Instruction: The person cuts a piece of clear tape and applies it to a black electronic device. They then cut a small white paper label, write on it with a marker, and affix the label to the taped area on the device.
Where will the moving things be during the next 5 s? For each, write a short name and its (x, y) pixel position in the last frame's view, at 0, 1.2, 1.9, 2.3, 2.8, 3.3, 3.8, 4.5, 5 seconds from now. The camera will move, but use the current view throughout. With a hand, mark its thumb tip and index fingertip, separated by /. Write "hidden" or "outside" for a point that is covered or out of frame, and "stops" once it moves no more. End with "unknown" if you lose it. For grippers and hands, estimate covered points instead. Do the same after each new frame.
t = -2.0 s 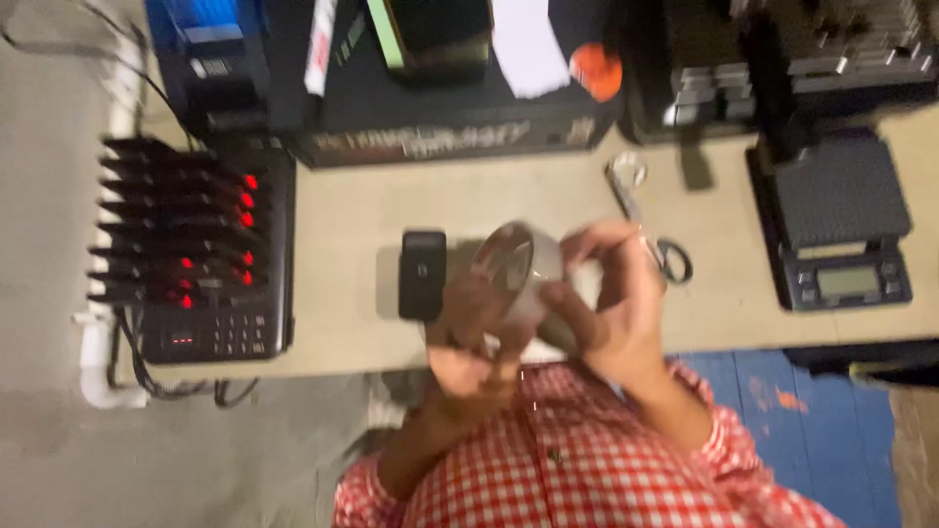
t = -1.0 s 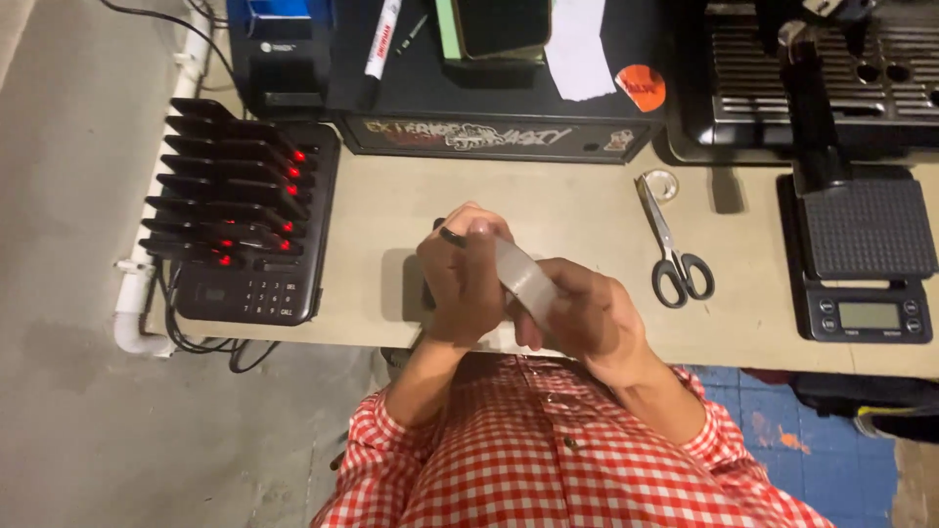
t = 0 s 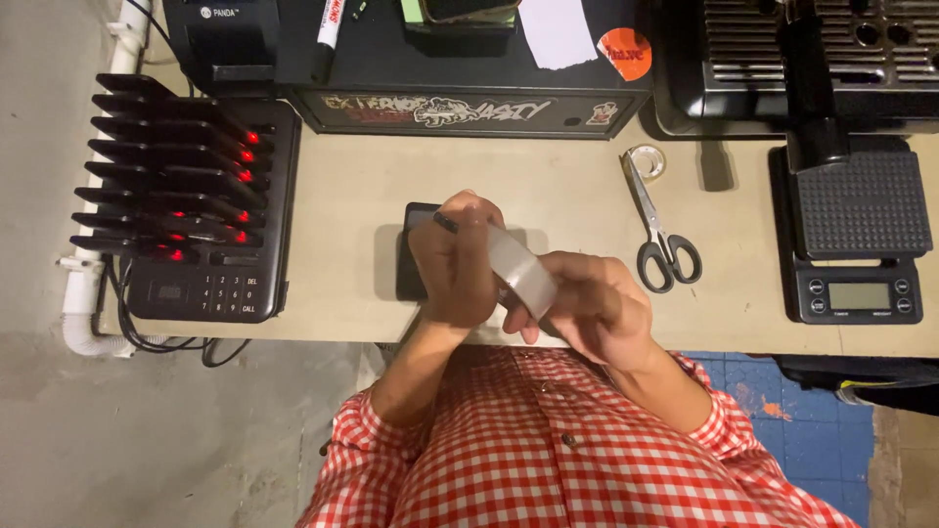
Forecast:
large clear tape roll: (515, 271) (522, 243) (524, 267) (526, 275) (525, 281) (519, 284) (495, 285) (516, 296) (532, 298)
left hand: (472, 205)/(497, 244) (487, 174)/(507, 213) (481, 205)/(507, 237) (483, 211)/(507, 243) (483, 219)/(509, 248) (483, 222)/(506, 251) (460, 208)/(489, 252) (494, 207)/(519, 261) (510, 215)/(526, 264)
right hand: (566, 299)/(512, 280) (544, 290)/(518, 264) (541, 308)/(523, 291) (542, 322)/(530, 301) (545, 318)/(528, 303) (557, 312)/(521, 309) (535, 321)/(526, 296) (553, 327)/(554, 317) (577, 315)/(569, 302)

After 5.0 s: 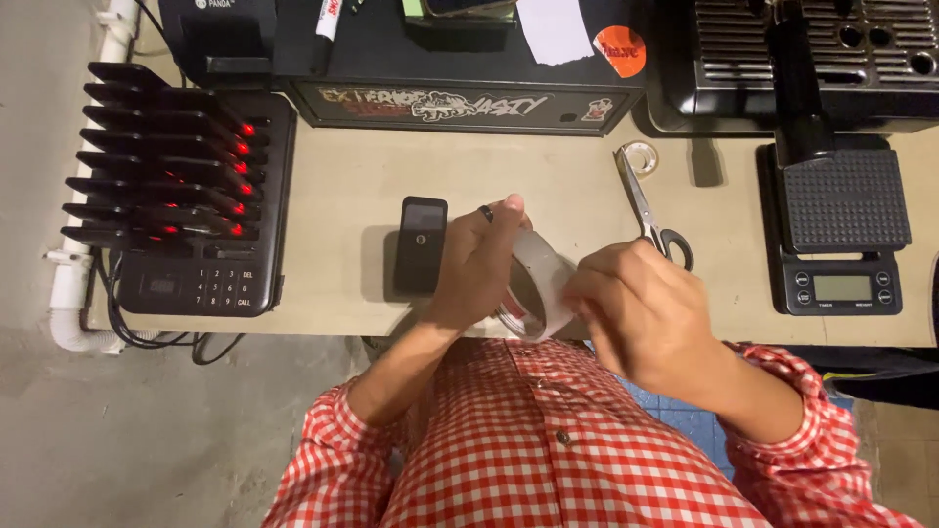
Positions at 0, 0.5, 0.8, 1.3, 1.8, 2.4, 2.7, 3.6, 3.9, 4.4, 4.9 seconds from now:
large clear tape roll: (533, 285) (538, 296) (530, 285) (532, 293) (531, 292) (536, 321) (538, 331) (534, 330) stops
black-handled scissors: (646, 220) (646, 220) (646, 220) (646, 220) (646, 220) (646, 220) (646, 220) (646, 220) (646, 220) (646, 220) (666, 268)
left hand: (511, 203)/(526, 253) (528, 217)/(538, 268) (498, 216)/(521, 259) (506, 216)/(522, 262) (504, 194)/(532, 258) (551, 370)/(554, 261) (558, 371)/(545, 358) (562, 339)/(540, 291) (551, 336)/(539, 275) (559, 336)/(529, 263) (553, 331)/(523, 253)
right hand: (578, 300)/(569, 288) (579, 322)/(579, 305) (582, 309)/(575, 294) (584, 309)/(573, 304) (594, 317)/(586, 300) (573, 287)/(564, 274) (575, 285)/(555, 272) (547, 281)/(542, 273) (534, 288)/(544, 214) (650, 269)/(682, 250) (723, 302)/(715, 282)

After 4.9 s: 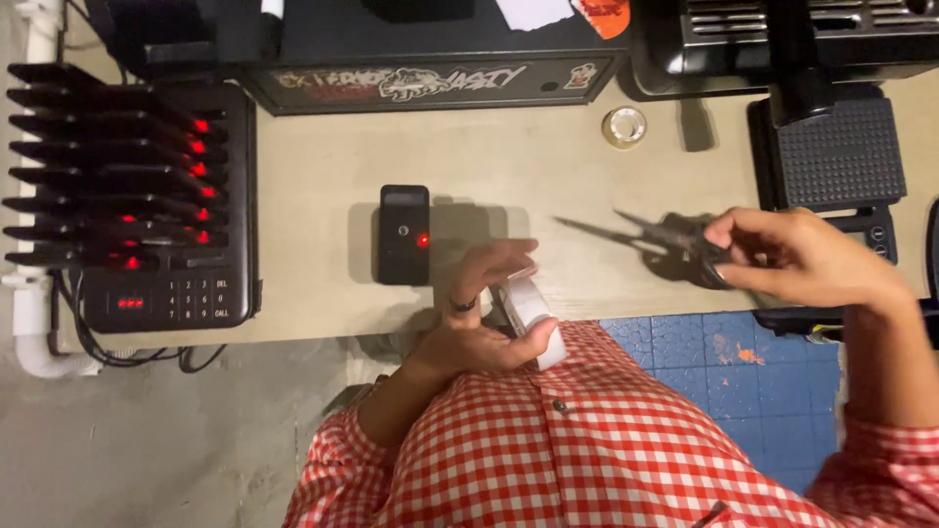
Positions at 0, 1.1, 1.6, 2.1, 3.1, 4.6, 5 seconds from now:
large clear tape roll: (531, 318) (537, 327) (538, 332) (543, 335) (527, 314) (552, 292) (581, 245)
black-handled scissors: (660, 242) (588, 275) (596, 282) (598, 283) (598, 290) (654, 242) (615, 283)
left hand: (549, 322)/(512, 246) (564, 327)/(507, 273) (567, 330)/(515, 272) (523, 307)/(492, 220) (563, 285)/(547, 269) (528, 217)/(539, 207) (479, 225)/(462, 180)
right hand: (720, 274)/(712, 254) (642, 294)/(629, 280) (651, 291)/(639, 281) (646, 320)/(628, 283) (651, 330)/(659, 269) (586, 304)/(603, 269) (570, 303)/(603, 270)

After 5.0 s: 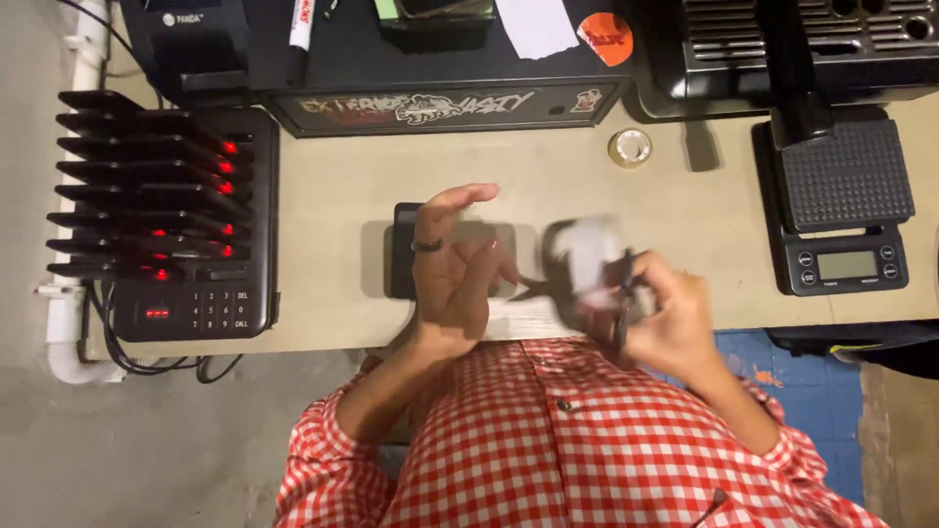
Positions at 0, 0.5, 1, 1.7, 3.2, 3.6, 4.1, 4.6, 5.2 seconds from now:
black-handled scissors: (624, 298) (722, 237) (482, 265) (434, 202) (416, 210) (414, 206) (409, 216) (412, 229) (417, 200)
left hand: (491, 240)/(474, 197) (501, 246)/(495, 238) (475, 295)/(479, 270) (348, 252)/(353, 222) (394, 273)/(400, 245) (396, 276)/(407, 249) (400, 281)/(404, 257) (395, 274)/(395, 259) (395, 274)/(412, 259)
right hand: (579, 317)/(612, 285) (631, 238)/(669, 209) (493, 272)/(504, 254) (406, 225)/(435, 221) (402, 229)/(436, 220) (402, 228)/(432, 216) (404, 226)/(427, 221) (435, 231)/(425, 224) (397, 237)/(435, 193)

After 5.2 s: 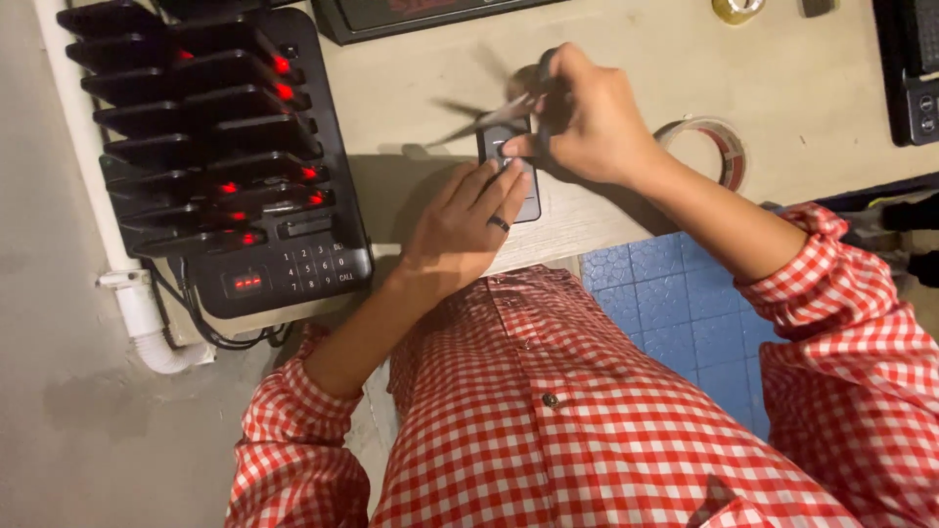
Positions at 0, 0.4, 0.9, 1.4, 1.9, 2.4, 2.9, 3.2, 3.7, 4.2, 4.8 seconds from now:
black-handled scissors: (525, 104) (512, 87) (510, 86) (519, 75) (515, 91) (506, 125) (498, 139) (496, 120) (492, 128) (494, 122) (489, 118)
black pager: (509, 167) (509, 167) (509, 167) (509, 167) (509, 167) (488, 162) stops
left hand: (508, 196)/(528, 176) (497, 211)/(526, 188) (535, 229)/(521, 195) (536, 223)/(520, 195) (538, 226)/(527, 208) (506, 190)/(469, 153) (506, 188)/(481, 146) (507, 187)/(479, 142) stops
right hand: (502, 154)/(549, 91) (488, 132)/(537, 92) (493, 148)/(537, 88) (521, 140)/(536, 88) (499, 146)/(530, 98) (502, 148)/(524, 104) (522, 131)/(518, 103) (501, 134)/(525, 100) (534, 111)/(518, 98) (516, 131)/(525, 98) (522, 108)/(522, 96)

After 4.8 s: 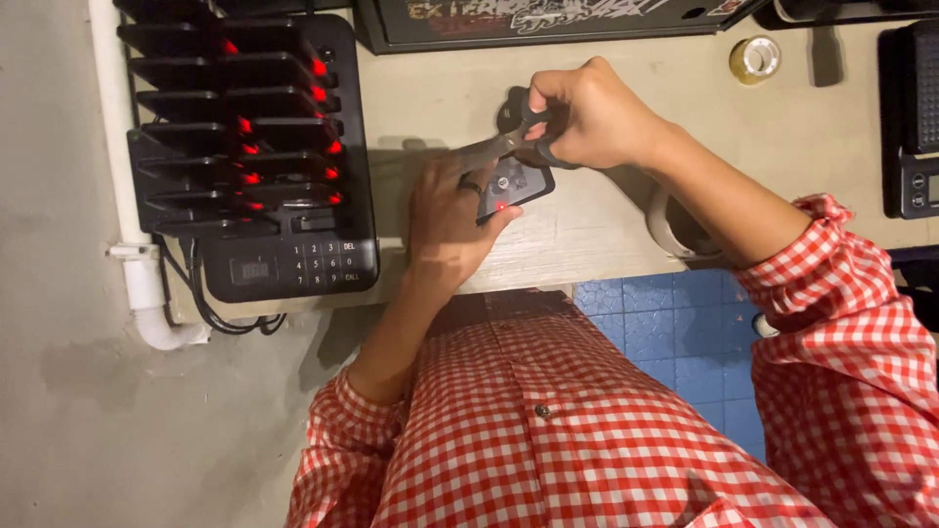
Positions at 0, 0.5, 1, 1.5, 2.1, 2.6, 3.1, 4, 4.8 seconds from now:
black-handled scissors: (511, 141) (516, 161) (525, 109) (570, 138) (579, 150) stops
black pager: (505, 185) (504, 187) (503, 181) (498, 208) (562, 245) (563, 247) (547, 247) (668, 235) (509, 247)
left hand: (517, 210)/(492, 157) (516, 214)/(498, 163) (519, 212)/(487, 157) (507, 221)/(513, 209) (542, 272)/(554, 241) (568, 274)/(546, 200) (559, 248)/(538, 188) (666, 258)/(618, 168) (483, 223)/(479, 204)
right hand: (543, 136)/(545, 125) (561, 159)/(545, 128) (537, 133)/(551, 110) (616, 146)/(622, 132) (537, 254)/(569, 161) (569, 226)/(576, 144) (564, 271)/(552, 161) (702, 176)/(676, 148) (518, 268)/(509, 155)

